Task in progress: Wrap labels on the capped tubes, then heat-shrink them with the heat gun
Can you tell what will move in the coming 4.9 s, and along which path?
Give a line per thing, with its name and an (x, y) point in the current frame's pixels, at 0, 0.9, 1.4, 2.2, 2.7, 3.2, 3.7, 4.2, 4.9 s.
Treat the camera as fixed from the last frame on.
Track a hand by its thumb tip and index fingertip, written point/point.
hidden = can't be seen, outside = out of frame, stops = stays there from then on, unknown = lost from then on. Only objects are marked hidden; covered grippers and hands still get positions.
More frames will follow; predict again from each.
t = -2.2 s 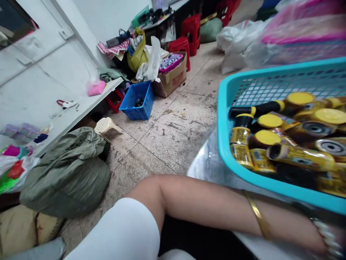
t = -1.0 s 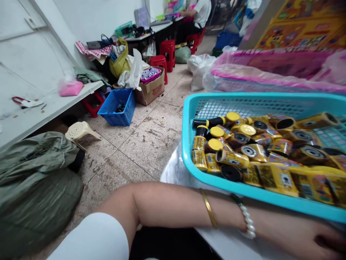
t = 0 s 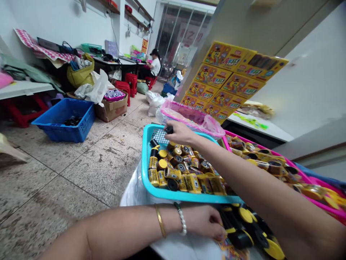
bunch of black tubes with yellow caps: (169, 129) (181, 123) (154, 138) (320, 215) outside outside hidden hidden hidden
yellow printed label sleeve: hidden hidden hidden hidden (226, 234) (225, 235) outside outside outside
left hand: (225, 236)/(221, 237) (225, 236)/(219, 236) (221, 231)/(220, 235) (233, 235)/(221, 235) (241, 239)/(219, 232) (238, 242)/(213, 225) outside outside outside
right hand: (164, 137)/(163, 134) (175, 132)/(171, 123) (159, 143)/(154, 138) (314, 219)/(307, 205) outside outside outside outside outside

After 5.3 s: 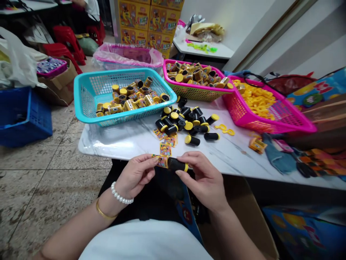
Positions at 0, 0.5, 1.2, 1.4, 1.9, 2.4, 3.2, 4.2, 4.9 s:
yellow printed label sleeve: (161, 161) (164, 163) (161, 153) (168, 141) (164, 130) (158, 128) (156, 129) hidden hidden
black tube with yellow cap: (178, 165) (174, 167) (163, 154) (170, 141) (165, 130) (160, 128) (156, 129) hidden hidden
left hand: (163, 159)/(158, 162) (158, 161)/(158, 168) (169, 155)/(169, 151) (177, 144)/(173, 140) (170, 131)/(162, 135) (166, 122)/(160, 129) (162, 118)/(158, 136) (165, 132)/(159, 136) (172, 156)/(167, 157)
right hand: (178, 169)/(178, 160) (172, 171)/(174, 163) (169, 165)/(169, 159) (171, 150)/(177, 141) (169, 142)/(171, 132) (164, 137)/(166, 130) (161, 135)/(160, 129) (171, 147)/(169, 150) (170, 154)/(170, 162)

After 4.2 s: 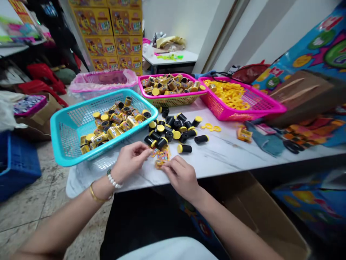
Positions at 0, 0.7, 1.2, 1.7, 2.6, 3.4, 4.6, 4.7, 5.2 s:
yellow printed label sleeve: (161, 164) (163, 174) (160, 174) (162, 161) (167, 161) (162, 163) (157, 156) (159, 152) (156, 153)
black tube with yellow cap: (185, 149) (185, 149) (183, 150) (189, 158) (180, 161) (167, 163) (159, 156) (160, 153) (157, 154)
left hand: (154, 152)/(150, 156) (166, 178)/(162, 178) (162, 172)/(154, 172) (165, 162)/(157, 161) (167, 159)/(160, 160) (177, 168)/(173, 163) (158, 143)/(159, 154) (157, 145)/(160, 155) (160, 142)/(159, 157)
right hand: (165, 165)/(164, 168) (165, 175)/(167, 183) (183, 152)/(182, 144) (191, 159)/(186, 150) (177, 165)/(186, 160) (171, 169)/(171, 160) (165, 159)/(162, 150) (167, 155)/(166, 149) (164, 157)/(161, 152)

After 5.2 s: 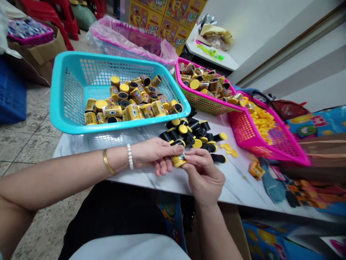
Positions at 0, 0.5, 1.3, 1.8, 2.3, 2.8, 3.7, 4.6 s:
yellow printed label sleeve: hidden (181, 160) (187, 164) (199, 165) (189, 158) (191, 159) (184, 156) (181, 156)
black tube with yellow cap: hidden (194, 155) (194, 155) (194, 155) (194, 155) (194, 155) (200, 161) (207, 166)
left hand: (192, 148)/(177, 162) (184, 132)/(178, 142) (180, 161)/(176, 162) (189, 157)/(183, 163) (186, 154)/(181, 153) (187, 158)/(181, 156) (182, 151)/(173, 154) (177, 147)/(175, 150)
right hand: (182, 165)/(186, 160) (231, 128)/(231, 117) (204, 171)/(201, 162) (204, 167)/(194, 175) (188, 163)/(184, 169) (188, 165)/(184, 172) (198, 166)/(202, 159) (204, 170)/(210, 161)

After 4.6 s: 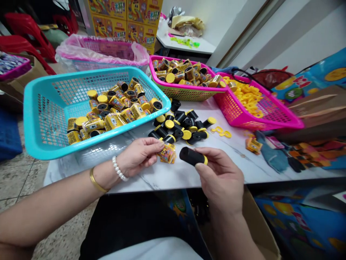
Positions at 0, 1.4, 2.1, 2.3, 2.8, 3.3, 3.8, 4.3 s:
yellow printed label sleeve: (168, 153) (172, 157) (169, 154) (167, 156) (167, 155) (168, 163) (158, 155) hidden
black tube with yellow cap: (193, 157) (189, 163) (174, 157) (170, 157) (169, 155) (169, 164) (158, 158) hidden
left hand: (165, 145)/(162, 148) (175, 147)/(166, 145) (177, 159)/(174, 154) (176, 168)/(176, 156) (176, 162)/(173, 157) (175, 148)/(169, 160) (167, 131)/(162, 158) (157, 143)/(154, 147)
right hand: (192, 162)/(196, 152) (184, 166)/(193, 159) (179, 168)/(185, 150) (175, 169)/(180, 158) (170, 162)/(173, 158) (174, 166)/(175, 159) (163, 160)/(164, 160) (164, 118)/(160, 115)

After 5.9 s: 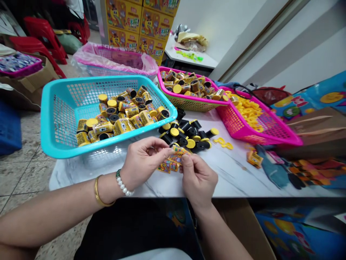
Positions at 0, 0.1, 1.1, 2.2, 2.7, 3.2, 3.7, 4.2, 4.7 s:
yellow printed label sleeve: (179, 151) (178, 151) (168, 147) (166, 147) (167, 148) (168, 150) (174, 149) (167, 152) (166, 155)
black tube with yellow cap: hidden hidden (182, 145) (182, 151) (182, 151) (181, 157) (186, 158) (178, 157) (170, 157)
left hand: (175, 150)/(169, 152) (177, 153)/(170, 154) (162, 142)/(162, 145) (164, 143)/(164, 144) (162, 143)/(161, 145) (167, 144)/(164, 146) (167, 136)/(164, 138) (179, 159)/(174, 154) (181, 159)/(175, 154)
right hand: (184, 157)/(182, 171) (182, 158)/(180, 170) (177, 149)/(173, 143) (180, 154)/(183, 148) (181, 153)/(183, 147) (178, 159)/(182, 151) (178, 163)/(186, 152) (176, 165)/(179, 153) (175, 167)/(177, 158)

